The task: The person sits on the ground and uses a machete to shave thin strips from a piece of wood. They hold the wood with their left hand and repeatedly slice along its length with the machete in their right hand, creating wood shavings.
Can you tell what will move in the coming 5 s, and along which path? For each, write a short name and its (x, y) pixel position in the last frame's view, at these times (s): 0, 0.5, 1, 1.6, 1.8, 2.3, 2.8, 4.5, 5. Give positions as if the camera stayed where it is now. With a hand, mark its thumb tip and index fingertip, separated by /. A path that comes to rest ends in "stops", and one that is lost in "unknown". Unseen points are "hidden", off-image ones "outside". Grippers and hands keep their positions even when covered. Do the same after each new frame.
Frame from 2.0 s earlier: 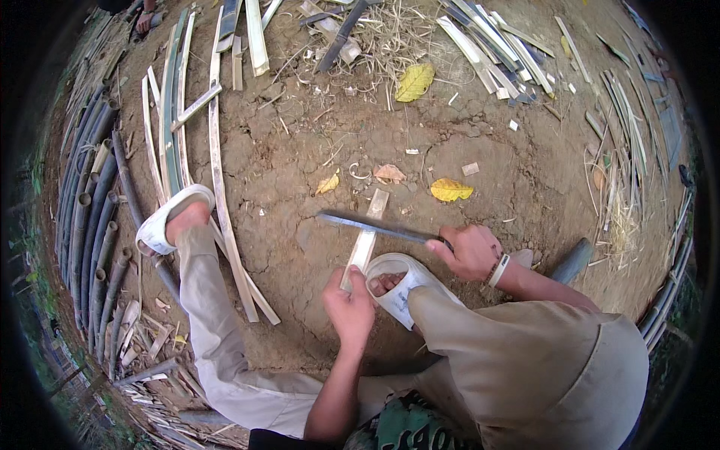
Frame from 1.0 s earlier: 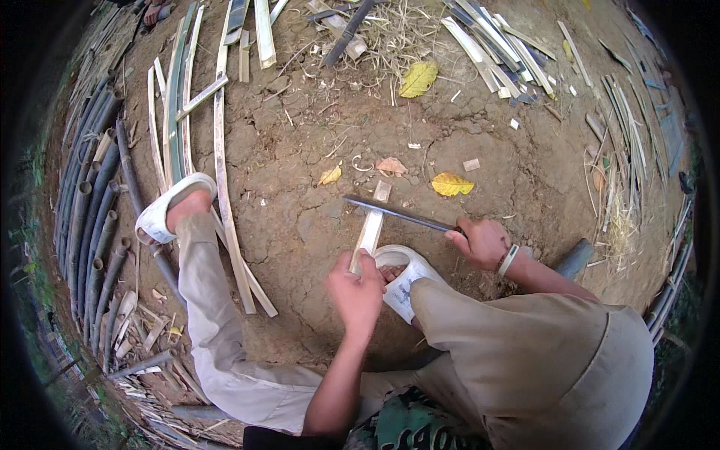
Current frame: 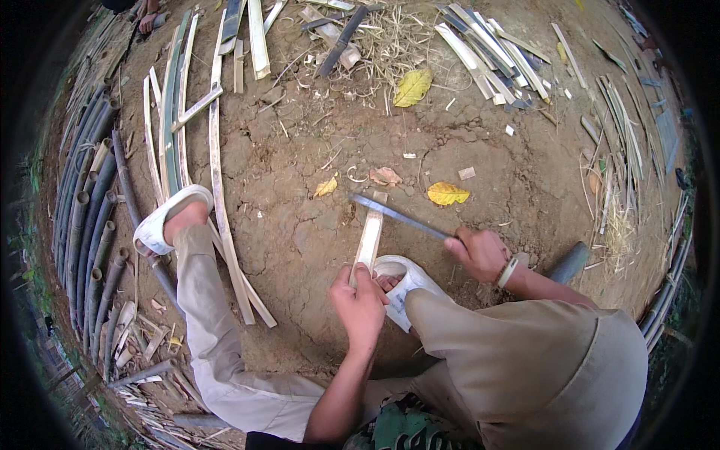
machete with a wooden handle: (416, 224) (402, 237) (375, 229) (373, 210) (371, 219) (379, 207) (392, 208) (380, 241) (380, 249)
short flat bamboo strip: (369, 238) (374, 236) (371, 230) (370, 230) (370, 232) (369, 232) (374, 229) (366, 240) (404, 245)
left hand: (361, 259)/(373, 273) (362, 264)/(378, 278) (358, 257)/(375, 271) (357, 254)/(371, 264) (356, 255)/(371, 267) (356, 249)/(373, 261) (358, 250)/(373, 265) (363, 269)/(367, 269) (401, 284)/(394, 283)
right hand: (446, 243)/(461, 244) (443, 248)/(459, 248) (413, 233)/(432, 233) (404, 225)/(424, 228) (403, 229)/(423, 229) (409, 216)/(428, 216) (421, 219)/(439, 220) (415, 260)/(430, 260) (425, 266)/(440, 267)

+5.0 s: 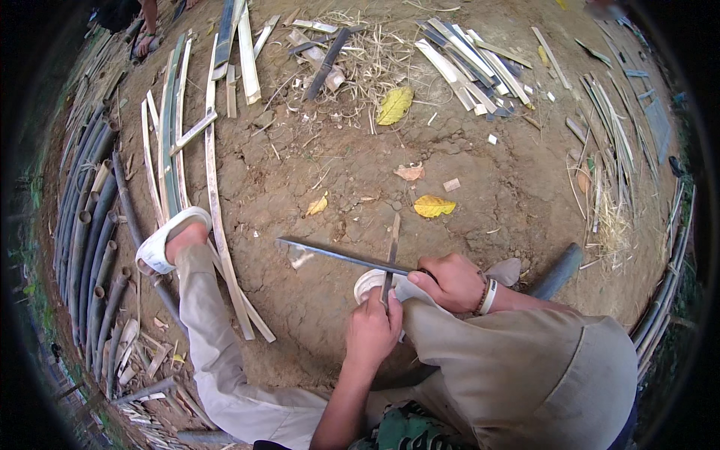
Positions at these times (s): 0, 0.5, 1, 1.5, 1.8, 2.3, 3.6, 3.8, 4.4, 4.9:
machete with a wooden handle: (369, 263) (387, 260) (375, 278) (397, 244) (407, 229) (405, 200) (429, 145) (412, 184) (390, 246) (425, 208)
short flat bamboo strip: (391, 259) (398, 260) (390, 262) (390, 260) (372, 264) (380, 229) (353, 248) (370, 251) (382, 257) (395, 275)
left hand: (391, 295)/(384, 295) (400, 299)/(392, 295) (393, 296)/(385, 297) (392, 294)/(385, 294) (364, 291)/(377, 295) (420, 296)/(403, 279) (335, 260)/(325, 248) (350, 280)/(345, 272) (363, 302)/(363, 293) (385, 382)/(370, 358)
right hand: (413, 278)/(428, 278) (427, 274)/(442, 277) (420, 278)/(437, 273) (433, 250)/(450, 253) (434, 249)/(446, 261) (405, 264)/(406, 255) (444, 194)/(454, 192) (438, 231)/(448, 226) (434, 263)/(435, 255) (450, 243)/(456, 229)

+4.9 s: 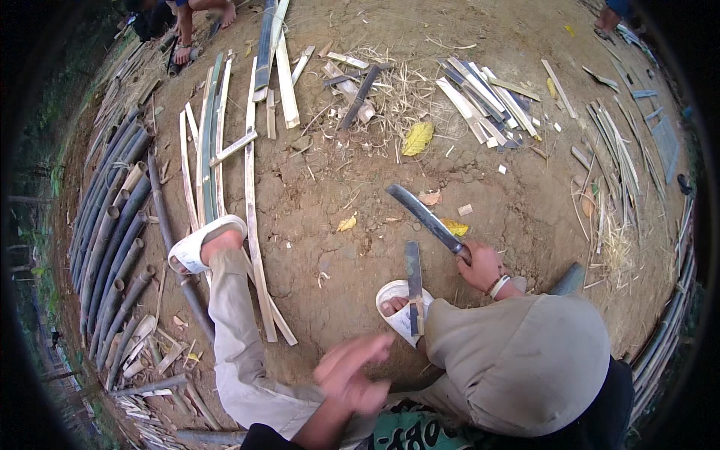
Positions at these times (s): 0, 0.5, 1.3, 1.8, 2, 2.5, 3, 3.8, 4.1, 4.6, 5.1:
machete with a wooden handle: (439, 229) (434, 223) (438, 227) (438, 227) (438, 227) (438, 227) (440, 225) (383, 284) (381, 284) (381, 280) (394, 257)
short flat bamboo strip: (414, 287) (414, 287) (414, 287) (414, 287) (414, 287) (414, 287) (410, 283) (400, 260) stops
left hand: (400, 369)/(389, 346) outside (388, 446)/outside (411, 414)/(404, 404) (413, 431)/(412, 421) (389, 406)/(394, 397) (415, 322)/(405, 325) (403, 303)/(401, 303) (402, 303)/(399, 302) (407, 299)/(400, 299) (404, 296)/(400, 296)
right hand: (460, 261)/(466, 249) (449, 249)/(450, 236) (470, 213)/(469, 202) (460, 219)/(457, 205) (453, 240)/(451, 230) (469, 241)/(472, 229) (469, 260)/(474, 241) (432, 301)/(435, 288) (424, 300)/(430, 288) (429, 285)/(435, 276) (438, 265)/(443, 257)

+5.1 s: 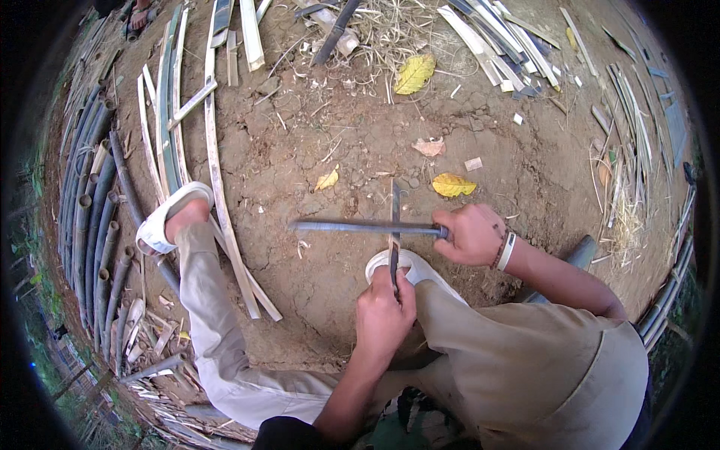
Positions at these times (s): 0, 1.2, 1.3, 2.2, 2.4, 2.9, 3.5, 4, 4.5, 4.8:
machete with a wooden handle: (388, 228) (399, 195) (404, 168) (385, 234) (411, 203) (405, 253) (423, 226) (448, 196) stops
short flat bamboo strip: (395, 238) (402, 262) (397, 247) (391, 243) (393, 243) (395, 242) (368, 256) (383, 262) (391, 247) (378, 261)
left hand: (401, 276)/(396, 275) (342, 259)/(338, 237) (337, 259)/(338, 247) (370, 290)/(375, 281) (372, 287)/(373, 281) (377, 293)/(381, 287) (351, 281)/(345, 278) (341, 266)/(340, 262) (343, 247)/(342, 244) (367, 262)/(354, 234)
right hand: (442, 234)/(447, 223) (432, 246)/(430, 239) (433, 215)/(444, 208) (426, 246)/(442, 245) (436, 229)/(453, 235) (445, 261)/(460, 258) (453, 241)/(467, 241) (421, 255)/(420, 225) (423, 266)/(423, 245) (424, 285)/(422, 258)

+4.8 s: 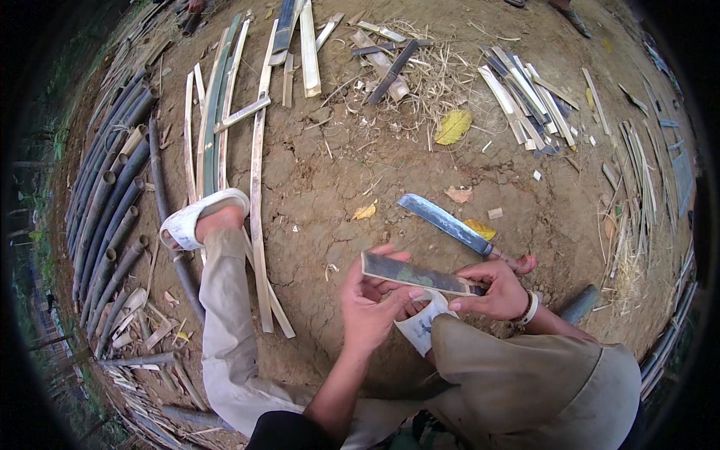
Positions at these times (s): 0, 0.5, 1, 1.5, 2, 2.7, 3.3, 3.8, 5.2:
machete with a wooden handle: (467, 235) (467, 235) (465, 233) (442, 259) (411, 292) (401, 293) (402, 287) (410, 271) (426, 235)
short flat bamboo strip: (422, 277) (422, 261) (410, 277) (420, 276) (425, 273) (422, 273) (425, 272) (426, 268) (420, 267)
left hand: (408, 280)/(397, 255) (433, 281)/(434, 263) (408, 288)/(414, 287) (415, 295)/(428, 301) (424, 301)/(431, 302) (423, 298)/(426, 300) (428, 296)/(432, 299) (427, 295)/(431, 294) (420, 291)/(430, 290)
right hand: (451, 308)/(449, 286) (449, 279)/(442, 284) (486, 265)/(496, 244) (470, 280)/(485, 283) (445, 302)/(465, 301) (437, 302)/(458, 299) (437, 294)/(459, 291) (438, 290)/(460, 288) (449, 247)/(472, 257)

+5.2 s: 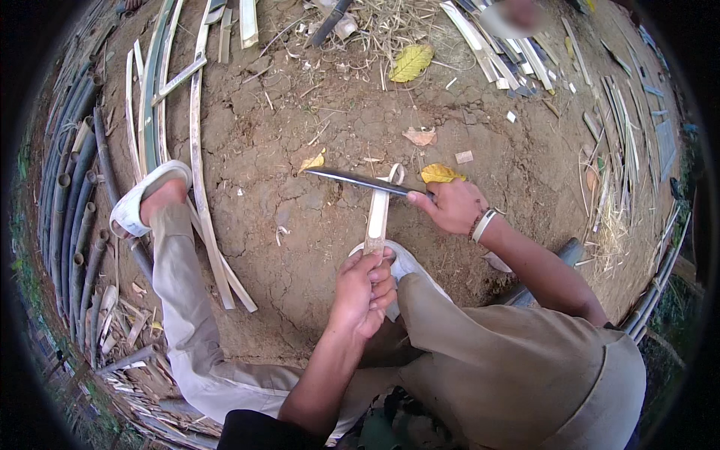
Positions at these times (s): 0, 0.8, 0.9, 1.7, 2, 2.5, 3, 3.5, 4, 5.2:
machete with a wooden handle: (385, 186) (388, 169) (385, 171) (396, 138) (374, 206) (375, 227) (374, 234) (372, 235) (387, 213) (406, 199)
short flat bamboo strip: (377, 225) (349, 209) (346, 210) (393, 235) (386, 238) (394, 238) (391, 238) (392, 238) (394, 235) (385, 235)
left hand: (379, 253)/(392, 251) (385, 254)/(385, 230) (387, 252)/(387, 229) (373, 268)/(376, 280) (380, 272)/(386, 278) (390, 274)/(387, 266) (389, 273)/(389, 270) (388, 273)/(386, 269) (388, 271)/(389, 270) (377, 264)/(387, 272)
right hand: (412, 198)/(440, 209) (404, 275)/(409, 253) (402, 278)/(406, 254) (417, 193)/(422, 179) (409, 227)/(431, 223) (410, 244)/(434, 242) (413, 244)/(436, 241) (411, 240)/(436, 239) (415, 231)/(438, 229) (436, 212)/(457, 220)

